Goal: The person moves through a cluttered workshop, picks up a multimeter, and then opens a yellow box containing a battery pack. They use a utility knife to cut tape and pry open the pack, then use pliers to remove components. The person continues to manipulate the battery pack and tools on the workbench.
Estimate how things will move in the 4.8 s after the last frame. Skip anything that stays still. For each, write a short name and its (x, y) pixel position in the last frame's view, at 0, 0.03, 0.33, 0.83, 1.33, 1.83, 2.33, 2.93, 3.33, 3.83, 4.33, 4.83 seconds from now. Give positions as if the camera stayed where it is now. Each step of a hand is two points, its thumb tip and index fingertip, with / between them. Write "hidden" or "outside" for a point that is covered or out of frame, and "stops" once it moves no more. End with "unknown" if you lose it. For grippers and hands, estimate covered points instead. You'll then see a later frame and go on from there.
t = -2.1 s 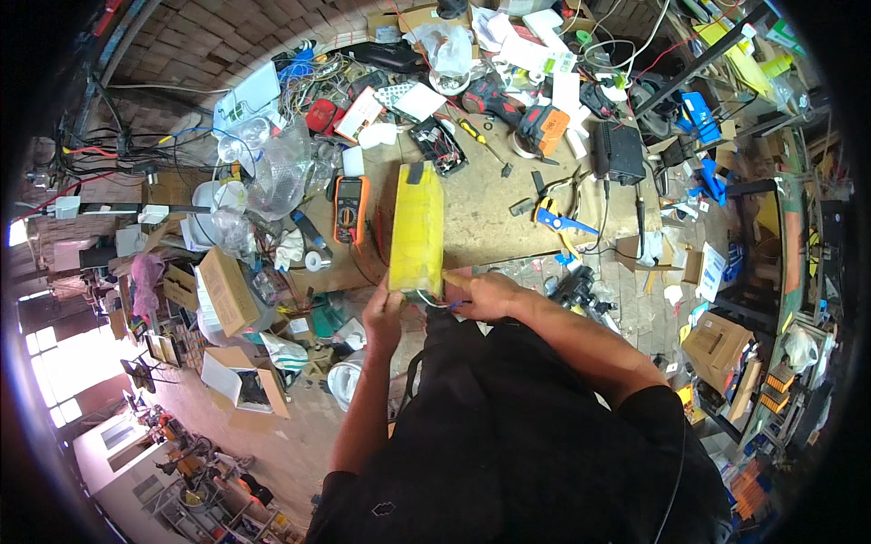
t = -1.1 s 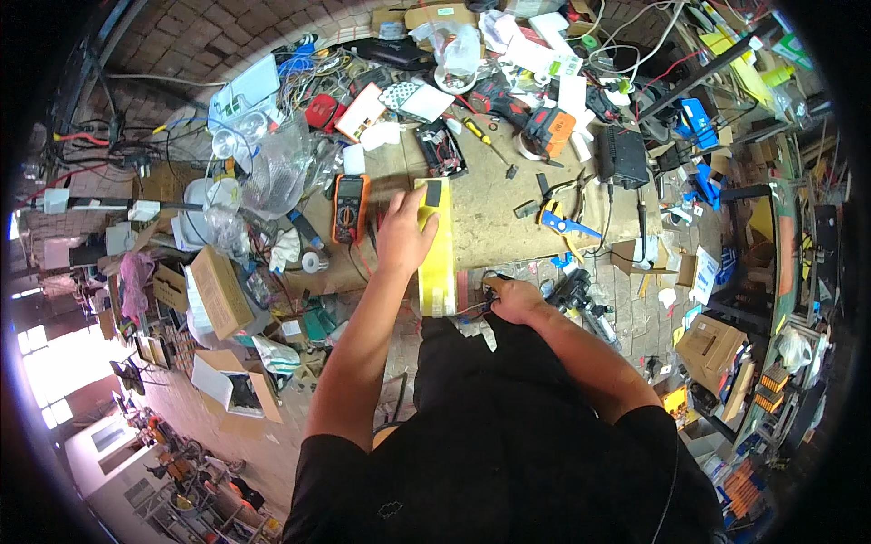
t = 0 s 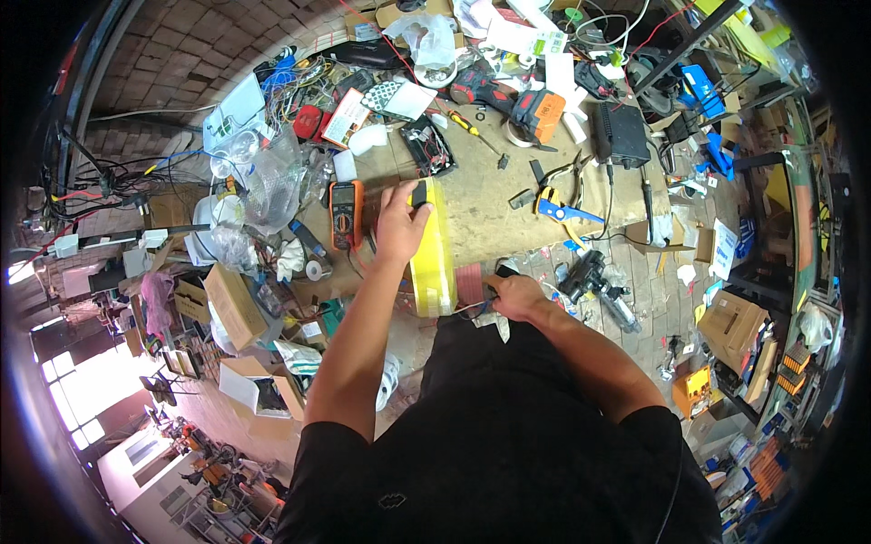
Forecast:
yellow battery casing: (431, 249) (431, 249) (430, 244) (409, 250) (402, 250) (427, 247) (417, 247) (421, 247) (424, 246) (418, 246) stops
left hand: (424, 205)/(414, 185) (425, 205)/(414, 184) (448, 238)/(402, 209) (404, 255)/(392, 243) (397, 252)/(392, 240) (412, 247)/(416, 235) (401, 270)/(406, 254) (412, 288)/(414, 275) (411, 288)/(413, 276) (414, 291)/(415, 280) (345, 252)/(341, 251) (317, 227)/(305, 235)
right hand: (492, 302)/(488, 282) (492, 303)/(489, 283) (492, 306)/(491, 293) (452, 321)/(457, 308) (434, 310)/(444, 303) (454, 308)/(469, 306) (447, 307)/(470, 292) (451, 303)/(473, 286) (491, 276)/(509, 263) (527, 203)/(529, 174) (479, 214)/(476, 198) (485, 321)/(485, 303)

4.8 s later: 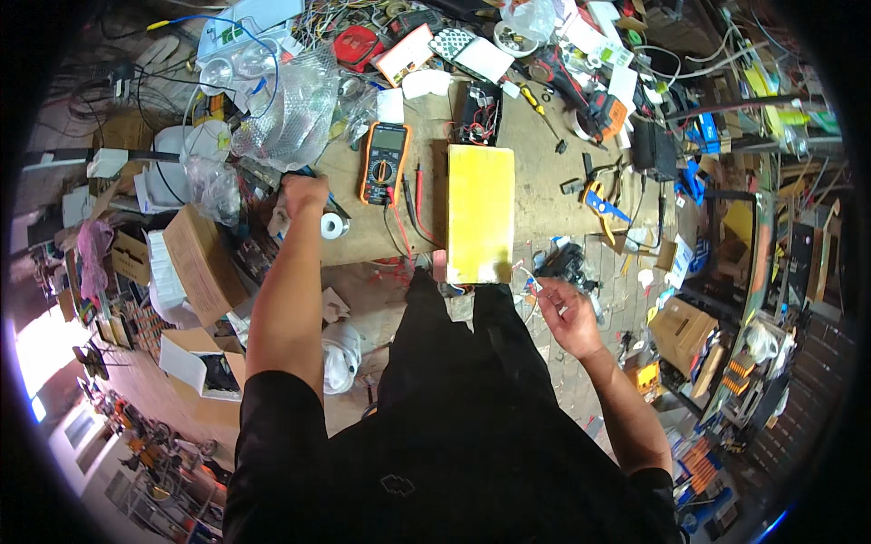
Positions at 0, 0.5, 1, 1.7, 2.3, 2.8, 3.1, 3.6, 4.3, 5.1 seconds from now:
blue and black utility knife: (321, 190) (326, 222) (455, 286) (492, 208) (458, 207) (456, 208) (456, 210) (453, 214) (453, 243) (460, 322)
left hand: (322, 173)/(303, 180) (324, 216)/(325, 211) (436, 282)/(440, 257) (449, 201)/(437, 192) (451, 198)/(449, 200) (458, 165)/(449, 162) (458, 165)/(450, 163) (457, 165)/(452, 165) (459, 194)/(447, 173) (449, 196)/(447, 174)
right hand: (542, 302)/(543, 283) (472, 286)/(470, 264) (474, 294)/(483, 276) (494, 233)/(505, 214) (459, 239)/(477, 209) (457, 243)/(474, 213) (453, 245)/(475, 214) (447, 254)/(469, 221) (451, 285)/(468, 250) (461, 353)/(472, 325)

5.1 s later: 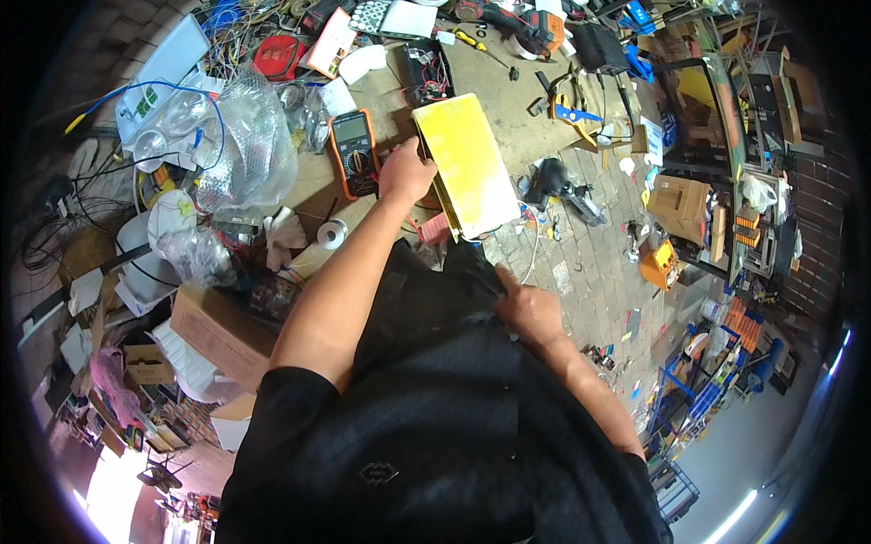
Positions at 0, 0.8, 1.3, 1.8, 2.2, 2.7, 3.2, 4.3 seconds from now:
yellow battery casing: (465, 166) (465, 167) (461, 170) (456, 164) (463, 162) (461, 157) (485, 160) (513, 155)
blue and black utility knife: (491, 272) (451, 129) (424, 107) (381, 60) (520, 98) (512, 83) stops
left hand: (427, 161)/(414, 141) (430, 165)/(426, 167) (434, 163)/(430, 165) (431, 167)/(427, 170) (428, 173)/(418, 170) (424, 189)/(417, 194) (444, 181)/(438, 188) (449, 176)/(438, 152)
right hand: (504, 300)/(501, 270) (478, 137)/(462, 120) (455, 104)/(440, 94) (410, 61)/(398, 42) (519, 109)/(531, 96) (455, 217)/(476, 147) (485, 207)/(493, 139) (519, 186)/(491, 153)

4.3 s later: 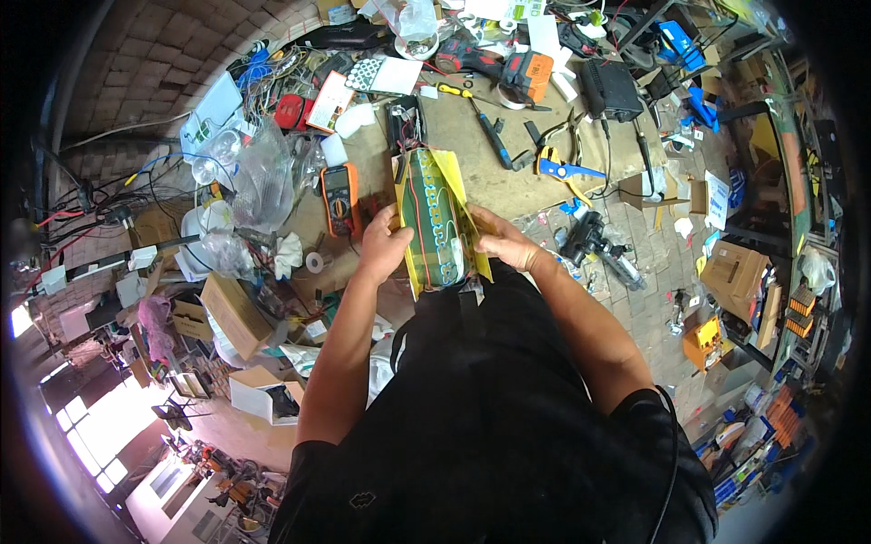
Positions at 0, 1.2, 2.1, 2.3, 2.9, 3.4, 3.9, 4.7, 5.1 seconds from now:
yellow battery casing: (449, 218) (454, 220) (455, 216) (454, 216) (455, 216) (458, 217) (460, 219) (424, 227) (422, 228)
green battery cell pack: (431, 222) (470, 220) hidden hidden hidden hidden hidden (446, 203) (446, 203)
blue and black utility knife: (494, 139) (496, 143) (512, 154) (517, 155) (481, 148) (471, 134) (465, 134) (498, 125) (493, 146)
left hand: (409, 228)/(408, 205) (458, 181)/(422, 162) (465, 185)/(424, 163) (465, 184)/(424, 163) (468, 183)/(425, 160) (472, 187)/(427, 162) (472, 187)/(429, 165) (412, 210)/(411, 207) (426, 217)/(423, 212)
right hand: (478, 245)/(468, 208) (496, 165)/(505, 145) (522, 176)/(521, 164) (525, 171)/(527, 168) (491, 164)/(502, 159) (480, 145)/(483, 133) (478, 141)/(485, 129) (498, 140)/(507, 130) (464, 222)/(466, 200)

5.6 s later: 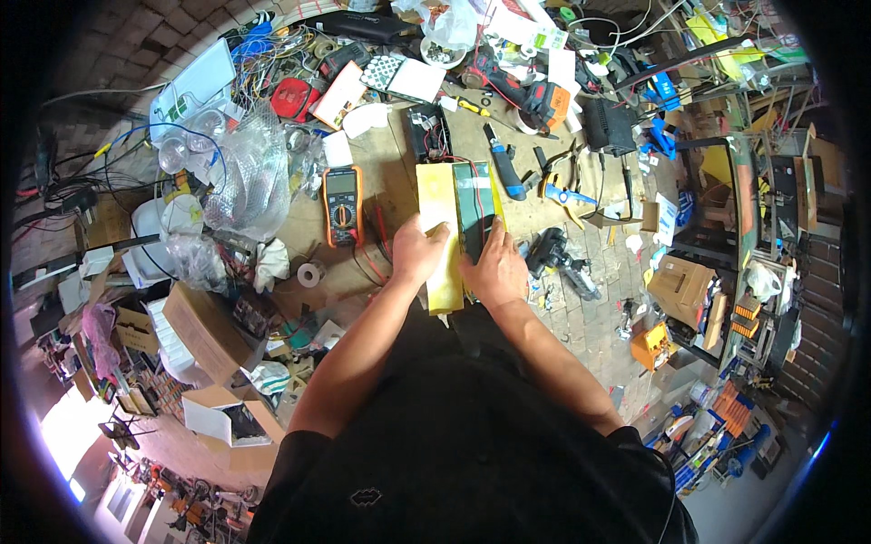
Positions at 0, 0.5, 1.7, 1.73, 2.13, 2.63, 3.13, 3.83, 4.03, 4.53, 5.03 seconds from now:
yellow battery casing: (440, 238) (441, 236) (445, 226) (445, 226) (452, 228) (463, 236) (409, 235) (378, 254) (374, 263) (356, 274) (365, 256)
green battery cell pack: (475, 223) (479, 218) (491, 216) (490, 216) (492, 222) (476, 243) (457, 265) (484, 250) (487, 252) (513, 247) (491, 230)
left hand: (446, 225)/(433, 220) (442, 223)/(430, 219) (467, 301)/(441, 270) (465, 301)/(441, 272) (444, 297)/(432, 278) (422, 300)/(420, 270) (349, 277)/(348, 253) (315, 292)/(319, 278) (315, 302)/(320, 297) (299, 306)/(298, 297) (294, 290)/(299, 279)
right hand: (465, 257)/(503, 221) (462, 249)/(499, 237) (476, 235)/(484, 234) (474, 235)/(482, 235) (469, 238)/(483, 233) (465, 243)/(475, 239) (474, 251)/(479, 248) (519, 253)/(508, 233) (521, 256)/(513, 232) (558, 245)/(537, 232) (523, 228)/(515, 212)

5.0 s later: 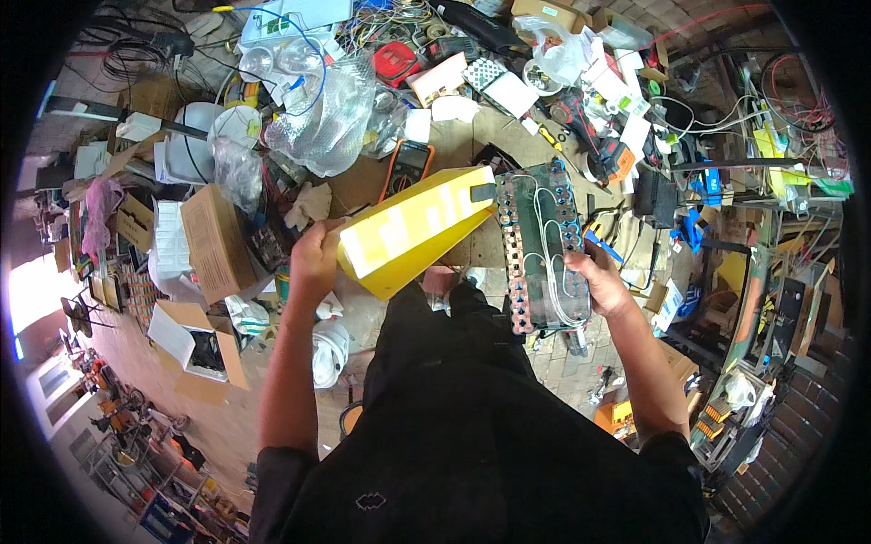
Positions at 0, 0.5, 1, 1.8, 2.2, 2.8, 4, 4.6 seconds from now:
yellow battery casing: (414, 230) (436, 246) (448, 250) (447, 250) (447, 265) (455, 276) (442, 272) (434, 261)
green battery cell pack: (542, 249) (528, 258) (531, 270) (529, 272) (517, 259) (517, 247) (516, 254) (521, 260)
small open black case with wiring: (495, 162) (495, 162) (495, 162) (495, 162) (530, 172) (497, 175) (476, 192) (469, 193)
left hand: (333, 234)/(341, 226) (390, 276)/(381, 250) (443, 216)/(448, 190) (430, 227)/(444, 202) (447, 240)/(453, 221) (473, 251)/(466, 228) (474, 282)/(478, 240) (457, 279)/(466, 234)
right hand: (569, 257)/(562, 242) (545, 279)/(550, 259) (553, 293)/(552, 273) (552, 299)/(549, 274) (530, 290)/(548, 268) (534, 281)/(547, 249) (532, 290)/(548, 250) (547, 224)/(552, 229)

